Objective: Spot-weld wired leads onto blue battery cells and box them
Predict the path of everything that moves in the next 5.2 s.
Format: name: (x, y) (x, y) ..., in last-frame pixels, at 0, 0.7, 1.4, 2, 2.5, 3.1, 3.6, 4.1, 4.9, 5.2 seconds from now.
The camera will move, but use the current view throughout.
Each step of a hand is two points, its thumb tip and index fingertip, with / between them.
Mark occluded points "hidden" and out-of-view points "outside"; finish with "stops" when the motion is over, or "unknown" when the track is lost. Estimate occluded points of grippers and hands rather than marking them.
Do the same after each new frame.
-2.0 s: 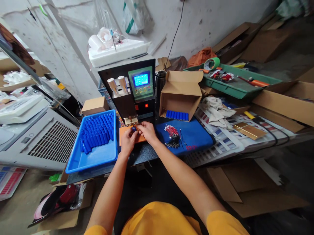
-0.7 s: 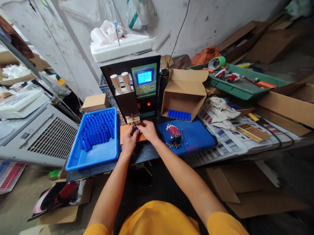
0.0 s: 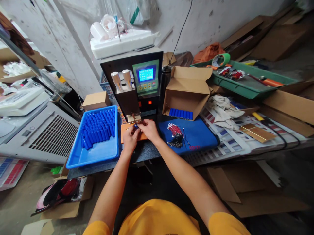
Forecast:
blue battery cell: (135, 127) (136, 127) (136, 127) (139, 131) (153, 132) (156, 132) (163, 122) (168, 114) hidden hidden
left hand: (138, 129)/(140, 128) (138, 128)/(140, 127) (139, 129)/(140, 128) (141, 133)/(141, 129) (152, 133)/(153, 128) (153, 133)/(156, 127) (152, 133)/(153, 130) (152, 133)/(153, 131) (150, 132)/(151, 132) (150, 132)/(150, 132)
right hand: (138, 124)/(139, 127) (138, 123)/(139, 126) (137, 124)/(139, 126) (142, 131)/(142, 131) (157, 134)/(156, 130) (155, 133)/(154, 130) (167, 113)/(167, 113) (167, 114)/(167, 114) (182, 128)/(185, 132) (185, 127)/(186, 131)

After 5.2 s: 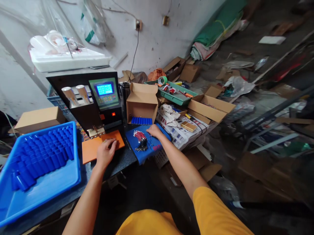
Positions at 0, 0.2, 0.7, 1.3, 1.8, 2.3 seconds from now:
red and black wire lead: (152, 141) (151, 129) (128, 133) (107, 144) (99, 144) (101, 144)
left hand: (116, 141)/(116, 140) (116, 141)/(116, 140) (123, 145)/(122, 140) (104, 146)/(104, 148) (62, 157)/(63, 156) (32, 174)/(20, 176)
right hand: (147, 130)/(148, 133) (149, 122)/(151, 126) (130, 122)/(132, 127) (106, 140)/(108, 140) (97, 145)/(103, 145) (102, 145)/(107, 147)

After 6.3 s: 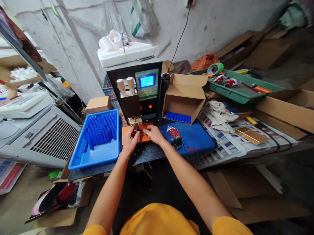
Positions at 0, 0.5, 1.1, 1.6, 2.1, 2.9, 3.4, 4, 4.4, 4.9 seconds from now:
left hand: (137, 131)/(137, 128) (135, 137)/(136, 135) (136, 137)/(137, 139) (139, 137)/(140, 137) (140, 138)/(142, 130) (140, 131)/(140, 129) stops
right hand: (142, 129)/(146, 134) (143, 129)/(147, 134) (143, 129)/(147, 133) (139, 135)/(141, 135) (145, 127)/(147, 131) (144, 125)/(147, 130) (141, 125)/(142, 129) (138, 126)/(140, 129) stops

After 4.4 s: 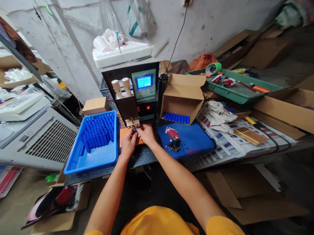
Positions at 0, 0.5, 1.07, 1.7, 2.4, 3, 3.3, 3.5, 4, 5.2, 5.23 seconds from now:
red and black wire lead: hidden hidden hidden hidden hidden hidden hidden (168, 131) (177, 125) (135, 137) (134, 136)
left hand: (136, 132)/(136, 129) (136, 133)/(137, 129) (136, 132)/(137, 129) (139, 138)/(138, 131) (141, 139)/(142, 136) (141, 140)/(141, 137) (141, 140)/(141, 137) (141, 139)/(141, 137) (141, 139)/(140, 136) (128, 142)/(131, 145) (126, 142)/(129, 144)
right hand: (136, 128)/(137, 130) (135, 128)/(138, 131) (138, 127)/(139, 134) (138, 136)/(138, 134) (163, 118)/(163, 118) (171, 115)/(169, 115) (171, 127)/(171, 129) (167, 128)/(168, 130) (175, 116)/(175, 119) (129, 140)/(133, 141) (129, 139)/(133, 141)

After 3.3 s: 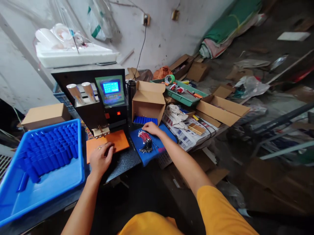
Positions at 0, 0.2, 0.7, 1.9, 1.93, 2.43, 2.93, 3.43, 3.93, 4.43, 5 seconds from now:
blue battery cell: (23, 182) (23, 182) (23, 182) (23, 182) (23, 182) (49, 169) (73, 157) (94, 146) (103, 138) stops
red and black wire lead: hidden (140, 133) (147, 126) (105, 146) (104, 144) (102, 143) (106, 144) (113, 141) (109, 135) stops
left hand: (113, 147)/(113, 144) (113, 147)/(113, 144) (112, 146)/(112, 144) (97, 153)/(101, 155) (94, 154)/(98, 155) (24, 179)/(25, 179) (28, 185)/(23, 186) (101, 145)/(99, 143) (108, 140)/(107, 137) stops
right hand: (143, 128)/(142, 130) (139, 131)/(140, 132) (145, 118)/(145, 121) (98, 150)/(104, 151) (98, 149)/(103, 150) (100, 147)/(105, 148) (101, 147)/(106, 148) (111, 139)/(114, 141) (108, 134)/(109, 135) (105, 134)/(106, 135) (106, 134)/(106, 136)

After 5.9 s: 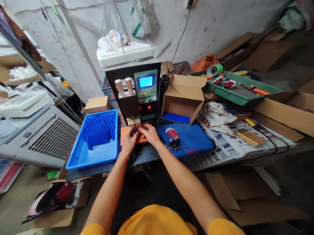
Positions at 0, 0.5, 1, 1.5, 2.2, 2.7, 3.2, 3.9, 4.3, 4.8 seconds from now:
red and black wire lead: (138, 128) (140, 130) (140, 130) (137, 136) (142, 131) (140, 127) hidden hidden hidden hidden
left hand: (138, 131)/(137, 129) (132, 134)/(132, 132) (137, 140)/(138, 141) (136, 139)/(138, 136) (138, 135)/(139, 130) (139, 132)/(139, 130) stops
right hand: (138, 127)/(140, 130) (136, 129)/(140, 134) (137, 128)/(141, 133) (136, 136)/(139, 138) (142, 127)/(145, 132) (139, 124)/(142, 129) (136, 124)/(139, 129) stops

